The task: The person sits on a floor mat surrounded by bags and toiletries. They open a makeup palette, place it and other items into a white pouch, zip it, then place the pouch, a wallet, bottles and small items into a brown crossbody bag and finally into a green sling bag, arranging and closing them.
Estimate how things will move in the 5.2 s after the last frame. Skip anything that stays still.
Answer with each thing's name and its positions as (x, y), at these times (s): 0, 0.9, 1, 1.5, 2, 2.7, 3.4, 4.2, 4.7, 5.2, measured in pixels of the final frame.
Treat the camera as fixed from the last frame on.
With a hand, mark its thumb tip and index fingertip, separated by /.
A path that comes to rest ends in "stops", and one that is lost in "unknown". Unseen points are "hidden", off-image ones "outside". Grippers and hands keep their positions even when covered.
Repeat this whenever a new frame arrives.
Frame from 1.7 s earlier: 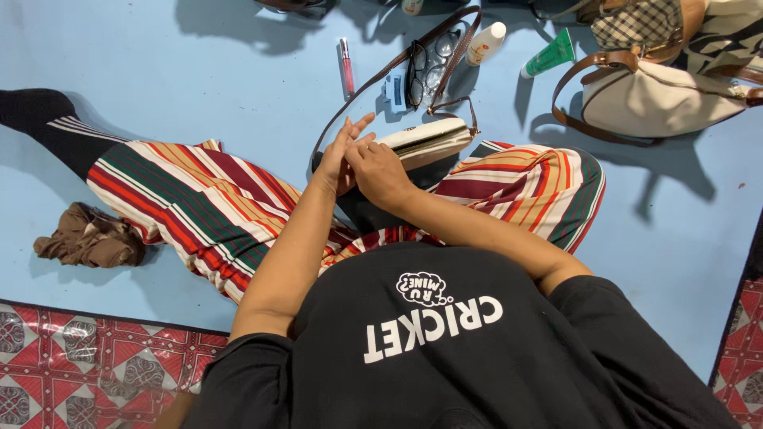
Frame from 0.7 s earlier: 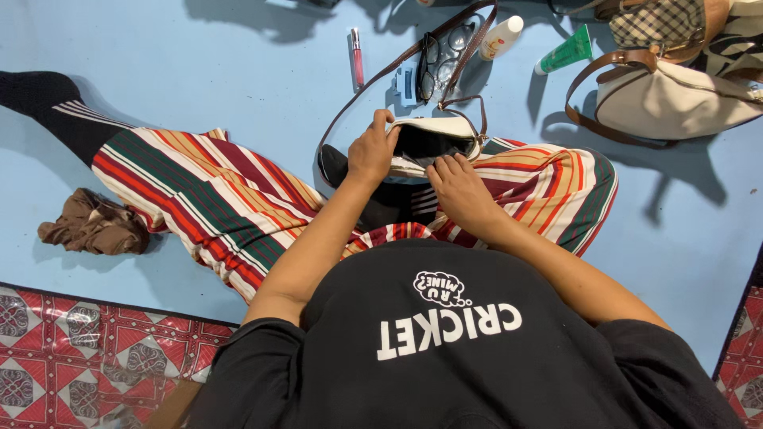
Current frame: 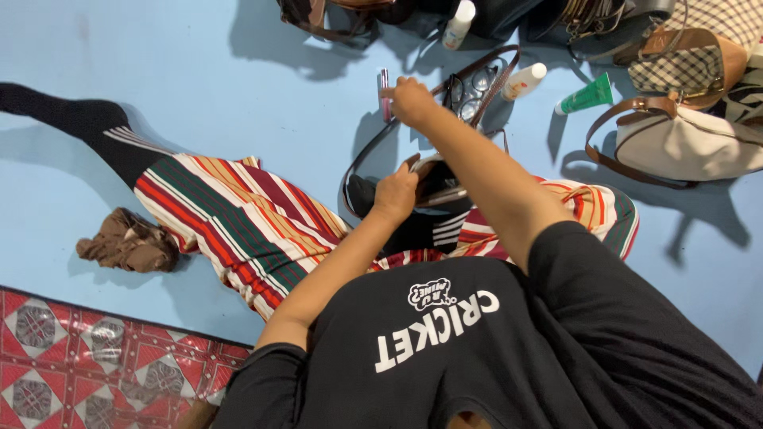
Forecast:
small white zip bag with brown strap: (436, 184) (442, 178) (440, 178) (435, 175) (438, 176) (459, 171) (428, 179) (441, 175) (439, 182) (444, 176)
pink lip gloss tube: (385, 95) (452, 162) (449, 168) hidden hidden hidden hidden hidden hidden hidden
left hand: (417, 182)/(423, 164) (425, 187)/(429, 163) (425, 187)/(429, 163) (401, 203)/(401, 168) (402, 197)/(401, 179) (398, 194)/(379, 156) (406, 206)/(405, 175) (376, 148)/(364, 130) (405, 82)/(402, 71) (446, 139)/(463, 125)
right hand: (392, 105)/(381, 97) (453, 161)/(466, 137) (450, 172)/(460, 155) (447, 173)/(454, 166) (449, 171)/(449, 165) (404, 199)/(405, 193) (453, 160)/(454, 160) (494, 138)/(501, 120) (492, 132)/(498, 118) (470, 174)/(485, 106)

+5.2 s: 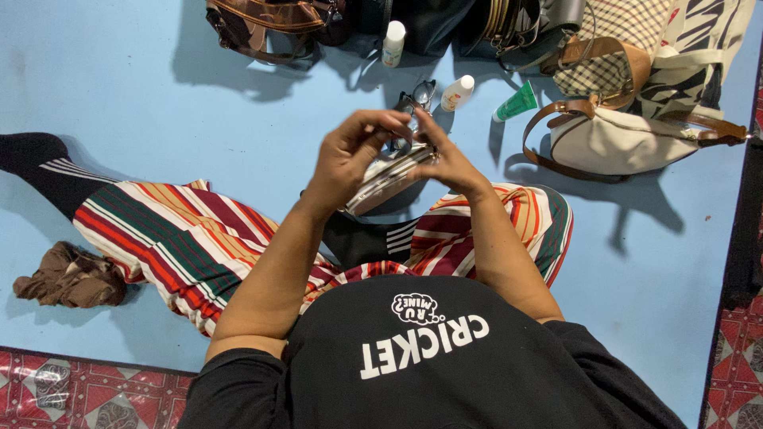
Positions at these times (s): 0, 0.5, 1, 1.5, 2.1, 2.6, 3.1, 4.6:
small white zip bag with brown strap: (390, 179) (373, 180) (417, 130) (648, 208) (617, 192) (617, 184) stops
brown flap crossbody bag: (253, 21) (253, 21) (253, 21) (253, 21) (253, 21) (253, 21) (253, 21) (207, 10)
left hand: (378, 138)/(390, 125) (431, 177)/(444, 168) (482, 234)/(503, 237) (511, 243)/(532, 233) (510, 269)/(532, 253) (493, 262)/(518, 245) (372, 200)/(375, 198) (207, 12)/outside
right hand: (415, 176)/(422, 114) (395, 172)/(387, 159) (465, 142)/(462, 125) (673, 215)/(687, 216) (618, 178)/(658, 180) (592, 139)/(627, 113) (370, 182)/(367, 164) (361, 185)/(379, 199)

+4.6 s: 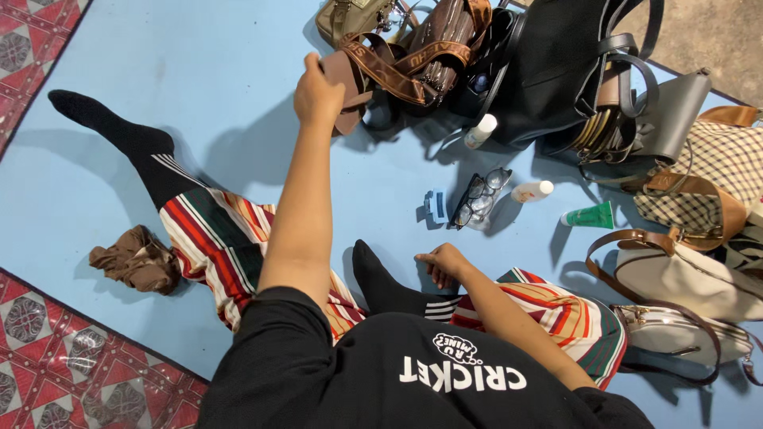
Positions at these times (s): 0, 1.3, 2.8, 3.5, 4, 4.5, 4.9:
brown flap crossbody bag: (341, 89) (287, 93) (413, 208) (421, 252) (429, 249) (443, 233) (436, 240)
left hand: (335, 87)/(315, 55) (287, 145)/(267, 114) (440, 267)/(419, 223) (423, 230)/(428, 218) (422, 246)/(421, 229) (421, 207)/(422, 202) (418, 213)/(421, 204)
right hand: (418, 256)/(431, 274) (409, 118)/(400, 80) (439, 214)/(415, 196) (434, 289)/(419, 230) (435, 275)/(427, 259) (459, 281)/(447, 264) (429, 247)/(431, 223)

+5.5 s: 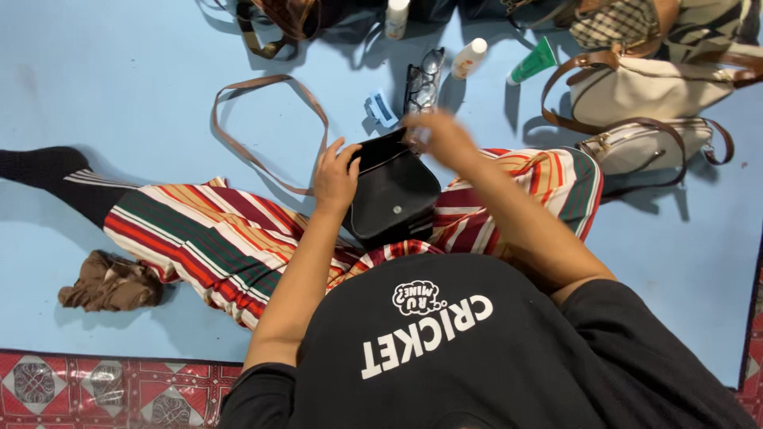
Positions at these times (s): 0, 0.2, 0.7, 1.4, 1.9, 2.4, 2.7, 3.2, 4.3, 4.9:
white bottle with orange label: (469, 58) (467, 54) (427, 69) (372, 157) (366, 170) hidden hidden hidden hidden hidden
white bottle with blue-green label: (396, 17) (396, 17) (396, 17) (396, 17) (396, 17) (396, 17) (396, 17) (396, 17) (388, 7) (372, 86)
green squeeze tube: (533, 62) (533, 62) (533, 62) (533, 62) (533, 62) (533, 62) (533, 62) (512, 70) (474, 77) (474, 77)
left hand: (356, 160)/(357, 148) (362, 164)/(357, 145) (367, 172)/(356, 148) (364, 174)/(354, 148) (364, 175)/(354, 149) (363, 175)/(354, 151) (363, 175)/(356, 150) (362, 175)/(353, 151) (360, 172)/(351, 148) (357, 178)/(349, 149)
right hand: (415, 135)/(409, 123) (482, 55)/(479, 36) (440, 74)/(447, 41) (391, 160)/(381, 148) (389, 164)/(387, 162) (440, 72)/(437, 61) (443, 68)/(445, 55) (529, 50)/(534, 46) (405, 24)/outside (403, 93)/(403, 59)

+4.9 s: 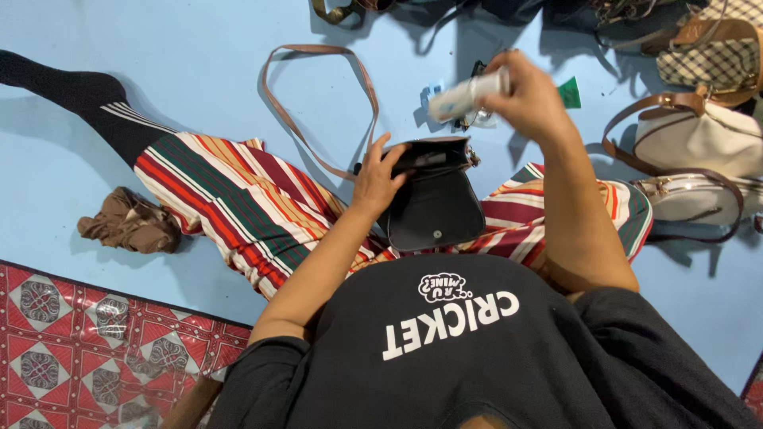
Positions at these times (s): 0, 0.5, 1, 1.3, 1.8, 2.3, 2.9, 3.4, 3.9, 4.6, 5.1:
white bottle with blue-green label: (469, 95) (420, 173) (416, 175) (416, 175) (416, 175) hidden hidden hidden hidden hidden hidden
blue hair claw clip: (434, 95) (434, 95) (434, 95) (434, 95) (434, 95) (429, 99) (432, 147) (423, 159) (430, 152) (427, 152) (435, 149)
left hand: (405, 176)/(405, 145) (409, 176)/(408, 146) (405, 168)/(398, 139) (396, 196)/(392, 144) (392, 192)/(400, 166) (389, 183)/(397, 157) (398, 158)/(400, 142) (406, 147)/(400, 138) (408, 143)/(402, 138) (408, 150)/(404, 136) (401, 159)/(401, 135)
right hand: (481, 102)/(489, 67) (425, 175)/(424, 153) (496, 172)/(462, 152) (474, 232)/(453, 212) (460, 220)/(446, 202) (429, 128)/(419, 98) (447, 157)/(430, 132) (434, 172)/(437, 152) (433, 164)/(443, 149) (448, 156)/(451, 145) (448, 152)/(450, 135)

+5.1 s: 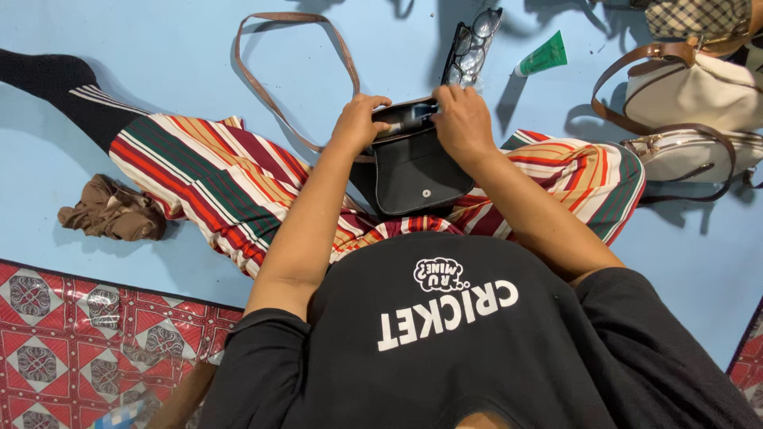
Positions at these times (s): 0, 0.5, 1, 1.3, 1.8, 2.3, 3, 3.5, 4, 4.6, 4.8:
brown flap crossbody bag: (417, 155) (418, 151) (413, 151) (404, 136) (406, 151) (401, 146) (406, 153) (403, 96) stops
left hand: (389, 128)/(387, 103) (386, 130)/(388, 100) (379, 112)/(380, 120) (362, 95)/(378, 109) (399, 138)/(397, 121) (401, 134)/(397, 107) (402, 158)/(392, 117) (408, 127)/(367, 86) (434, 139)/(384, 89) stops
right hand: (436, 117)/(437, 98) (428, 116)/(436, 88) (461, 179)/(449, 155) (435, 125)/(448, 114) (429, 148)/(427, 125) (410, 158)/(420, 125) (428, 155)/(421, 119) (432, 120)/(440, 77) (445, 112)/(443, 74) stops

